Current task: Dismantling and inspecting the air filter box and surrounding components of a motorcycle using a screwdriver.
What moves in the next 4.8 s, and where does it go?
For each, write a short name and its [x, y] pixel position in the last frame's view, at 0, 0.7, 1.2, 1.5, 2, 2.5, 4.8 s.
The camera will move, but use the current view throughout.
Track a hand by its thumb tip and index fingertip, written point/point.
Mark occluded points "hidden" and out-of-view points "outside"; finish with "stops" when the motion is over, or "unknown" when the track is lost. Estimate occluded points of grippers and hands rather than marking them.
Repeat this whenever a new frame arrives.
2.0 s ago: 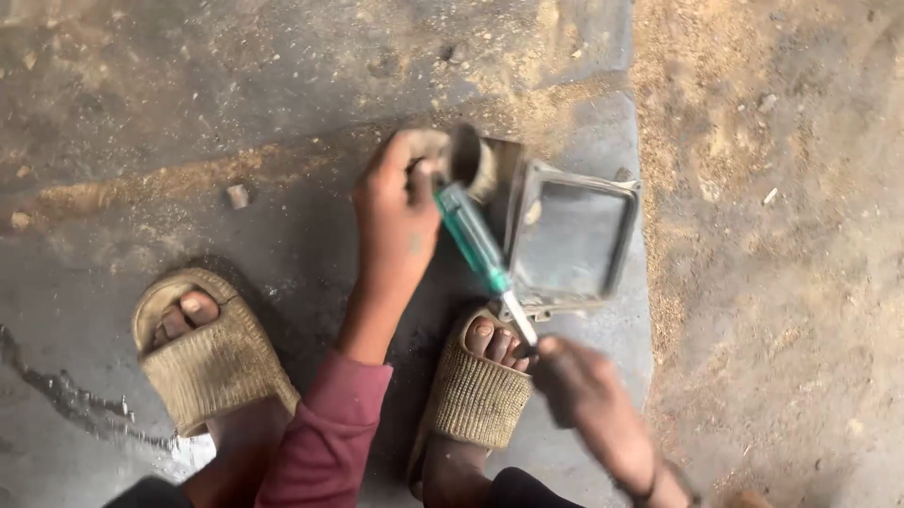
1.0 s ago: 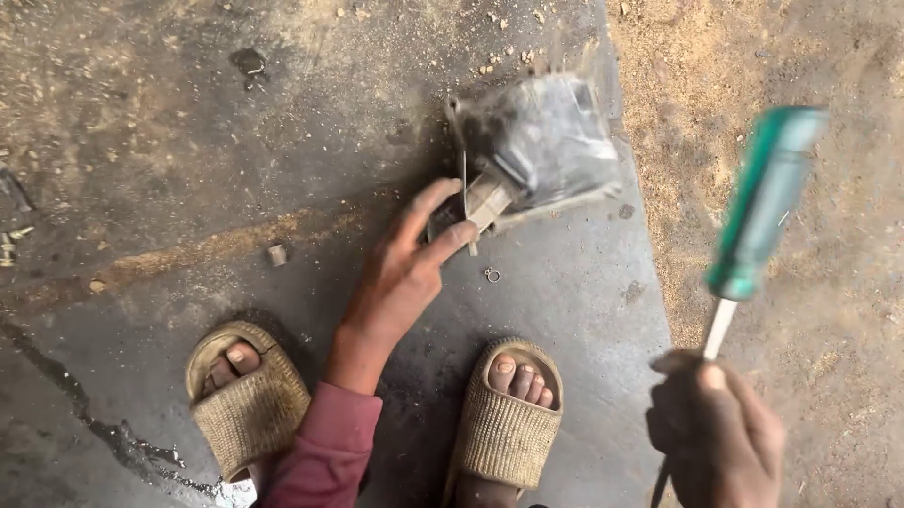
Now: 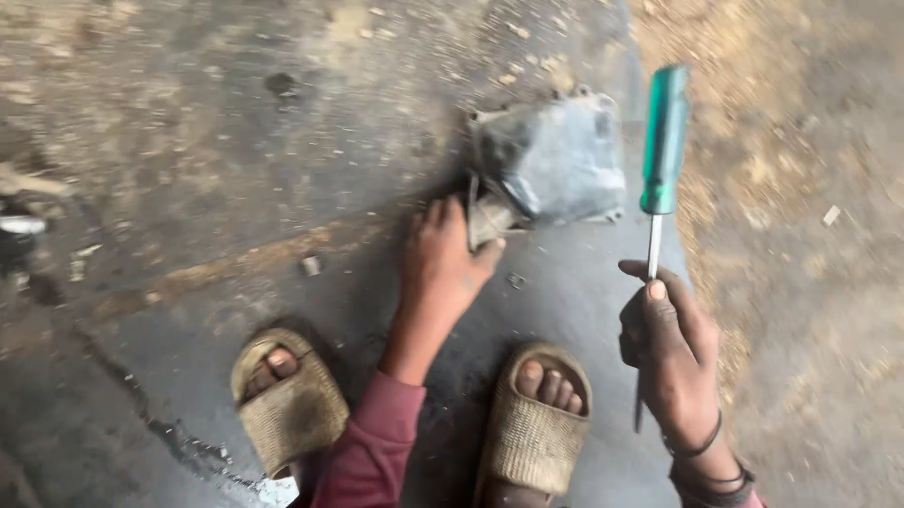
black plastic air filter cover: [544, 167] [535, 168] [538, 172] [549, 182] [578, 232] [580, 247] hidden
green-handled screwdriver: [657, 219] [608, 218] [582, 180] [617, 186] [685, 251] [649, 251] hidden
left hand: [495, 242]/[459, 211] [483, 246]/[449, 202] [480, 248]/[444, 198] [485, 258]/[456, 199] [477, 277]/[500, 223] [471, 276]/[502, 233] unknown
right hand: [651, 292]/[621, 275] [613, 265]/[577, 279] [597, 230]/[577, 260] [623, 237]/[603, 267] [688, 318]/[655, 337] [672, 313]/[651, 332] unknown

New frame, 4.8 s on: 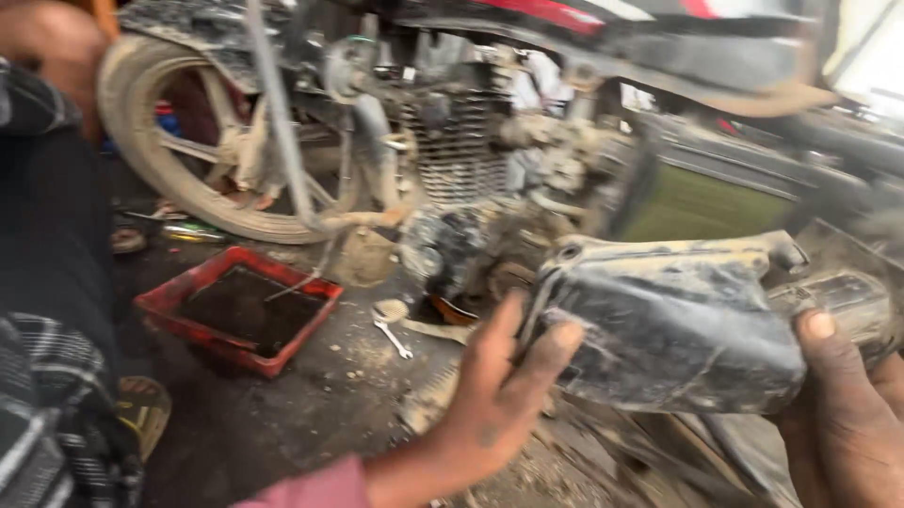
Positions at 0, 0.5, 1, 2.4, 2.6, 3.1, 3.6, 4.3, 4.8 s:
black plastic air filter cover: [685, 325] [551, 246] [622, 241] [727, 234] [725, 217] [703, 219] [714, 225] [713, 228] [731, 242]
left hand: [583, 342]/[571, 339] [495, 244]/[507, 260] [549, 213]/[552, 211] [652, 194]/[608, 211] [654, 184]/[619, 176] [704, 200]/[644, 206] [675, 177]/[628, 208] [660, 203]/[622, 195] [691, 323]/[735, 215]

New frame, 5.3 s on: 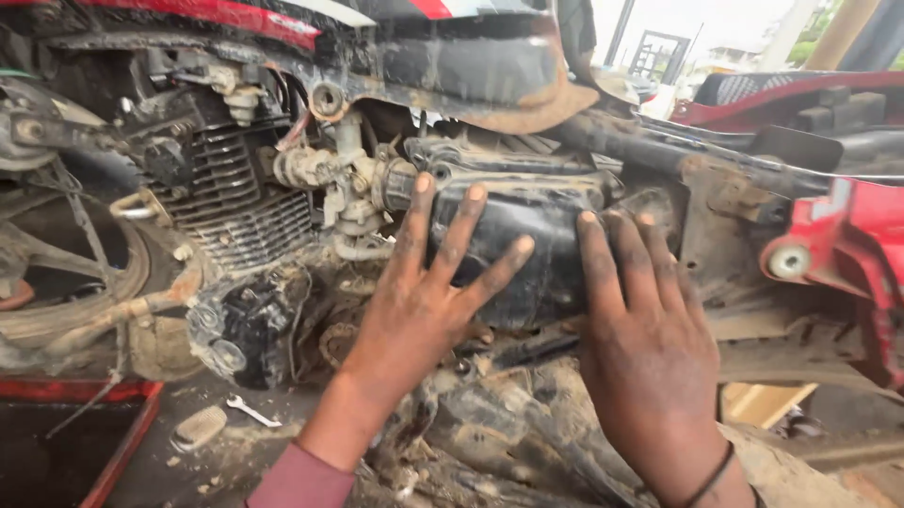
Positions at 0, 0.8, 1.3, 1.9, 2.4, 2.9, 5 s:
black plastic air filter cover: [523, 247] [509, 276] [520, 267] [536, 279] [541, 256] [538, 251] hidden
left hand: [475, 306]/[534, 242] [515, 334]/[473, 212] [526, 299]/[475, 196] [518, 321]/[484, 199] [512, 323]/[439, 221] [505, 294]/[438, 180] unknown
right hand: [590, 322]/[594, 219] [490, 191]/[531, 116] [508, 189]/[527, 123] [537, 159]/[568, 138] [569, 361]/[592, 301] [550, 344]/[559, 224] outside

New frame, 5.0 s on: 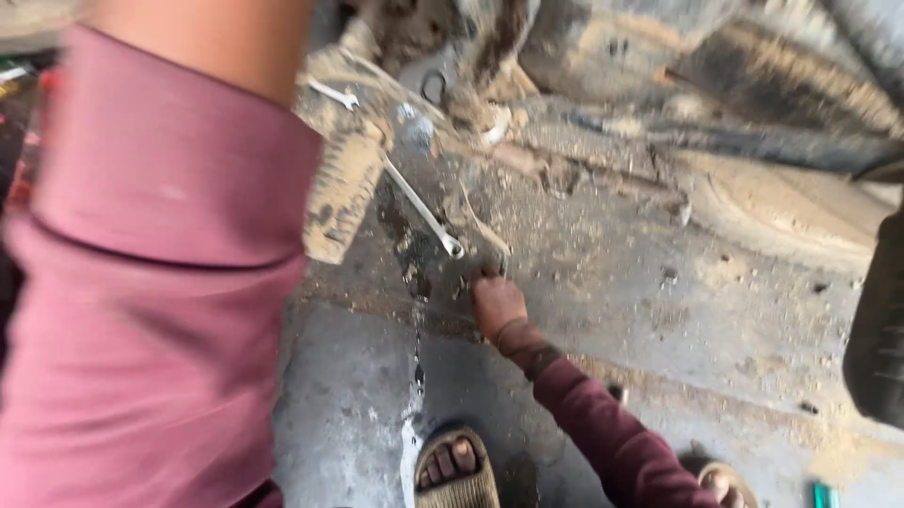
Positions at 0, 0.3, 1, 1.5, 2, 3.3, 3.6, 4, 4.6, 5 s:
right hand: [475, 290]/[479, 286] [454, 312]/[454, 305] unknown

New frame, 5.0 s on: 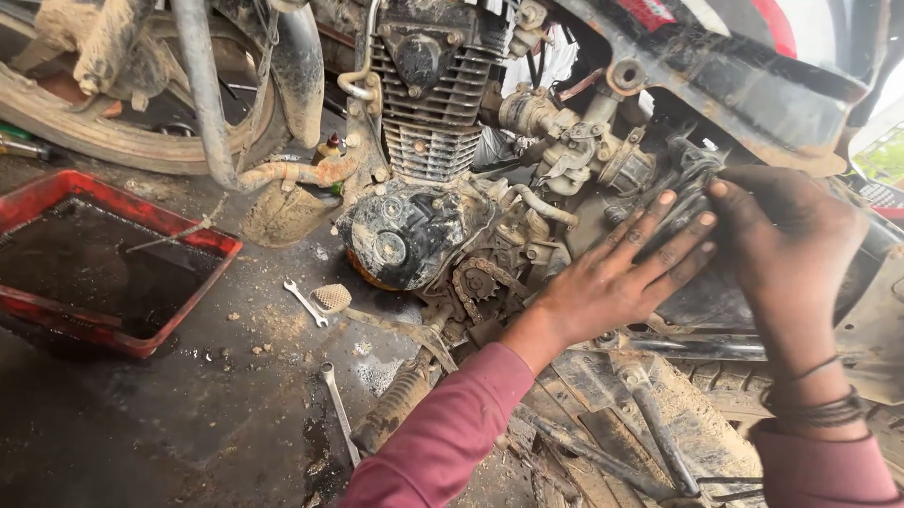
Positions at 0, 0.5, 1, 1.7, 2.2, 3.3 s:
black plastic air filter cover: [713, 275] [709, 288] [725, 293] [708, 282] [684, 277] [688, 279]
small metal screw: [713, 175] [713, 183] [734, 190] [735, 184] hidden hidden
left hand: [662, 277]/[712, 242] [661, 268]/[711, 240] [659, 282]/[714, 240] [656, 331]/[698, 232] [647, 323]/[687, 229] [645, 266]/[681, 237]
right hand: [721, 189]/[733, 175] [721, 195]/[734, 199] [744, 200]/[760, 192] [742, 196]/[756, 181] [710, 188]/[722, 192] [717, 195]/[731, 214]

